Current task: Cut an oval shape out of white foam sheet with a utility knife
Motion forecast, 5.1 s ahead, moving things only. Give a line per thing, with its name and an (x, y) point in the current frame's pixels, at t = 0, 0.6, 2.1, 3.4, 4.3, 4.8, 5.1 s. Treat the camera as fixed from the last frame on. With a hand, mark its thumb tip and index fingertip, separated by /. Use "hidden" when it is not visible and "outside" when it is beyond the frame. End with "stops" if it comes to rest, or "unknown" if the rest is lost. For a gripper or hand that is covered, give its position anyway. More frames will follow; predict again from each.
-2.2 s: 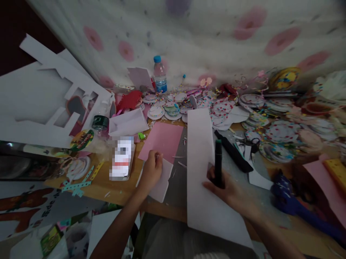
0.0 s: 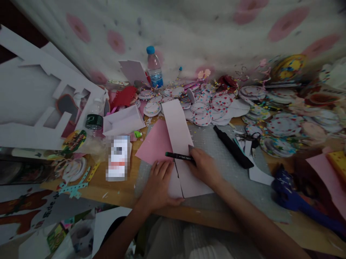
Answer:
black marker pen with green end: (180, 156) (185, 187) (201, 128) stops
long white foam sheet: (184, 150) (178, 160) (178, 165) stops
small notched white foam piece: (173, 182) (157, 177) (192, 178) (191, 185) (191, 193) (195, 190) (195, 189)
black utility knife: (234, 148) (234, 148) (236, 144) (213, 209) (264, 182) (219, 208) (219, 196)
left hand: (182, 200)/(175, 164) (166, 190)/(155, 154) (194, 188)/(195, 163) (185, 202)/(188, 175) (184, 207)/(187, 182) (192, 208)/(191, 180) (191, 203)/(194, 183)
right hand: (187, 158)/(188, 159) (193, 180)/(195, 185) (235, 153)/(237, 149) (212, 218)/(212, 221) (251, 179)/(248, 177) (212, 220)/(219, 218) (213, 197)/(221, 197)

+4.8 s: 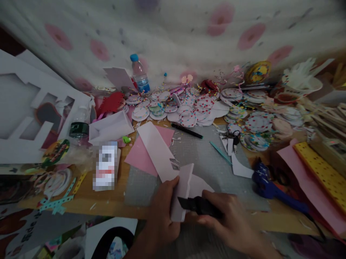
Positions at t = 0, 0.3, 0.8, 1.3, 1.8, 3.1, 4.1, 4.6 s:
long white foam sheet: (165, 168) (165, 168) (164, 172) (142, 164) stops
small notched white foam piece: (182, 191) (182, 190) (145, 190) (149, 178) (187, 166) (193, 167) (194, 167) (196, 167)
black utility knife: (202, 206) (204, 194) (204, 179) (198, 194) (223, 193) (216, 184) (213, 184) (207, 184)
left hand: (180, 209)/(178, 181) (179, 204)/(181, 185) (146, 197)/(148, 185) (143, 185)/(143, 176) (175, 170)/(177, 173) (184, 170)/(184, 176) (178, 171)/(184, 178) (182, 170)/(184, 178)
right hand: (196, 218)/(205, 215) (199, 196)/(208, 195) (194, 180)/(196, 184) (195, 177)/(188, 183) (214, 185)/(211, 186) (214, 190)/(214, 193) (211, 190)/(210, 190) (209, 191)/(206, 187)

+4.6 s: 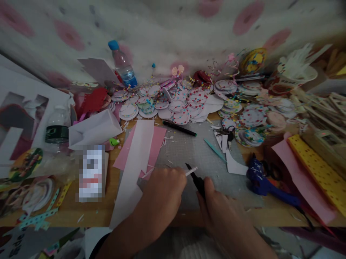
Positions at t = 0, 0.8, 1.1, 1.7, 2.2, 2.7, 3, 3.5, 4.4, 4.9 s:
small notched white foam piece: (189, 172) (189, 172) (189, 173) (161, 177) (173, 174) (181, 175) (182, 175) (179, 175) (169, 207) (155, 200)
black utility knife: (201, 187) (192, 186) (190, 185) (195, 194) (188, 190) (186, 188) (186, 187) (202, 179) (206, 189) (206, 189)
thin white foam offcut strip: hidden hidden hidden hidden hidden hidden hidden hidden (177, 191) (239, 199)
left hand: (174, 177)/(176, 185) (180, 176)/(177, 183) (179, 177)/(177, 184) (160, 172)/(149, 180) (168, 181)/(163, 184) (170, 179)/(169, 184) (172, 180)/(170, 186) (169, 181)/(170, 184) (160, 204)/(159, 190) (144, 196)/(142, 188)
right hand: (203, 195)/(200, 190) (198, 195)/(194, 185) (197, 195)/(193, 184) (194, 197)/(194, 191) (193, 194)/(189, 190) (195, 192)/(187, 187) (195, 191)/(186, 188) (203, 184)/(202, 178) (186, 208)/(191, 231) (248, 222)/(253, 241)

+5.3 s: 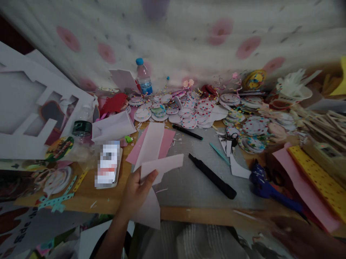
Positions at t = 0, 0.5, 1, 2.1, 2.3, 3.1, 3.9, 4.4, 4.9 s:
small notched white foam piece: (161, 167) (175, 179) (177, 177) (177, 183) (177, 183) (175, 174) (177, 178) (185, 187) (180, 167)
black utility knife: (213, 177) (213, 177) (213, 177) (208, 187) (208, 187) (194, 198) (198, 197) (220, 178) (216, 184)
thin white foam offcut strip: (223, 196) (206, 205) hidden hidden hidden hidden hidden hidden hidden
left hand: (157, 170)/(158, 167) (163, 191)/(175, 170) (180, 199)/(176, 166) (176, 198)/(180, 169) (177, 195)/(180, 168) (174, 187)/(174, 163) (174, 193)/(178, 166) (182, 200)/(190, 201) (164, 183)/(181, 181)

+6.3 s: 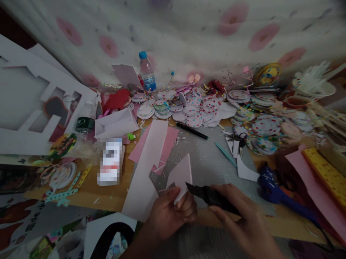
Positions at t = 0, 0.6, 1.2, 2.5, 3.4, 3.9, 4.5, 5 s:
small notched white foam piece: (181, 178) (175, 183) (188, 185) (182, 178) (183, 179) (183, 181) (181, 190) (192, 185)
black utility knife: (214, 197) (229, 172) (220, 182) (199, 202) (198, 206) (195, 201) (217, 176) (219, 185)
left hand: (181, 186)/(176, 208) (166, 192)/(158, 213) (164, 174)/(159, 191) (187, 187)/(187, 172) (187, 190)/(183, 175) (185, 207)/(189, 197) (186, 214)/(190, 202) (190, 209)/(190, 170)
right hand: (211, 206)/(210, 192) (224, 176)/(220, 172) (207, 180)/(209, 179) (199, 211)/(196, 197) (195, 213)/(191, 197) (193, 209)/(188, 191) (212, 178)/(213, 174) (207, 181)/(207, 180)

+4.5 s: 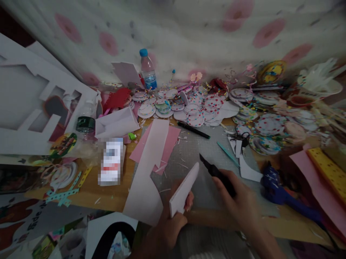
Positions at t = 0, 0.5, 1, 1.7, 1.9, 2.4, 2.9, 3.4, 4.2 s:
small notched white foam piece: (183, 190) (194, 185) (202, 178) (202, 177) (202, 177) (202, 177) (190, 183) (175, 187) (182, 185)
black utility knife: (220, 176) (222, 186) (227, 181) (227, 181) (226, 181) (227, 181) (216, 184) (218, 190) (215, 205)
left hand: (188, 215)/(192, 202) (192, 209)/(191, 170) (122, 149)/(101, 145) (124, 147)/(104, 142) (124, 147)/(103, 142) (125, 147)/(103, 142) (188, 209)/(180, 172) (171, 203)/(168, 170) (179, 204)/(179, 166)
right hand: (215, 179)/(215, 175) (210, 182)/(209, 180) (211, 177)/(219, 176) (211, 176)/(218, 176) (210, 176)/(218, 176) (211, 176)/(218, 176) (200, 181)/(207, 180) (213, 191)/(205, 190) (216, 214)/(209, 199)

